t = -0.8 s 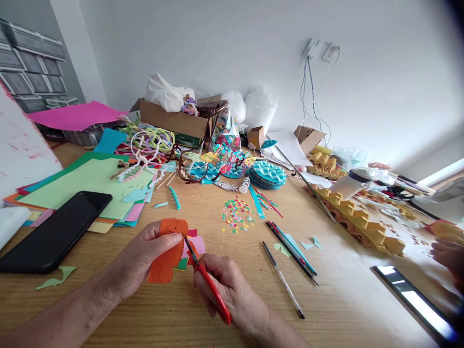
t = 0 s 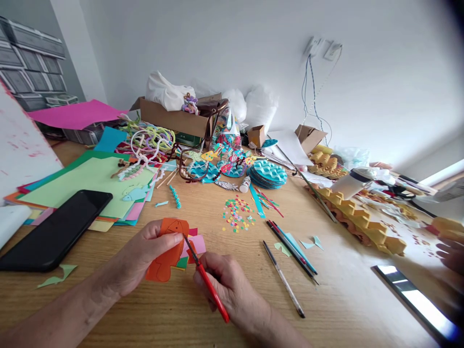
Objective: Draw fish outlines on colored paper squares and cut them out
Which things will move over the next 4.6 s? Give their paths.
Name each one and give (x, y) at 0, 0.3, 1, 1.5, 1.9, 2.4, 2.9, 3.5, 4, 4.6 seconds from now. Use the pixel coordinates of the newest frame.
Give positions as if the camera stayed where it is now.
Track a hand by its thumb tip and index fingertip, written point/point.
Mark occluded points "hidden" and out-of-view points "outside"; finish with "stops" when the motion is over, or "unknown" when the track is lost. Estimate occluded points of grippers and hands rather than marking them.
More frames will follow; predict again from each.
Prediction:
orange paper with fish outline: (167, 250) (167, 249) (172, 250) (172, 252) (174, 252) (173, 254) (175, 254) (176, 255) (181, 254) (193, 243)
red-handled scissors: (206, 277) (207, 277) (207, 275) (207, 276) (207, 276) (207, 276) (207, 276) (207, 275) (209, 272) (216, 267)
left hand: (187, 235)/(183, 248) (185, 231)/(182, 243) (188, 233)/(190, 238) (189, 233)/(190, 235) (191, 234)/(191, 232) (191, 233)/(192, 233) (191, 233)/(192, 233) (190, 232)/(191, 232) (193, 231)/(197, 235) (205, 223)/(204, 230)
right hand: (189, 274)/(206, 288) (188, 272)/(207, 289) (191, 270)/(200, 287) (190, 268)/(204, 287) (192, 265)/(204, 288) (192, 268)/(201, 287) (191, 266)/(199, 287) (190, 266)/(201, 287) (194, 261)/(201, 284) (203, 252)/(204, 273)

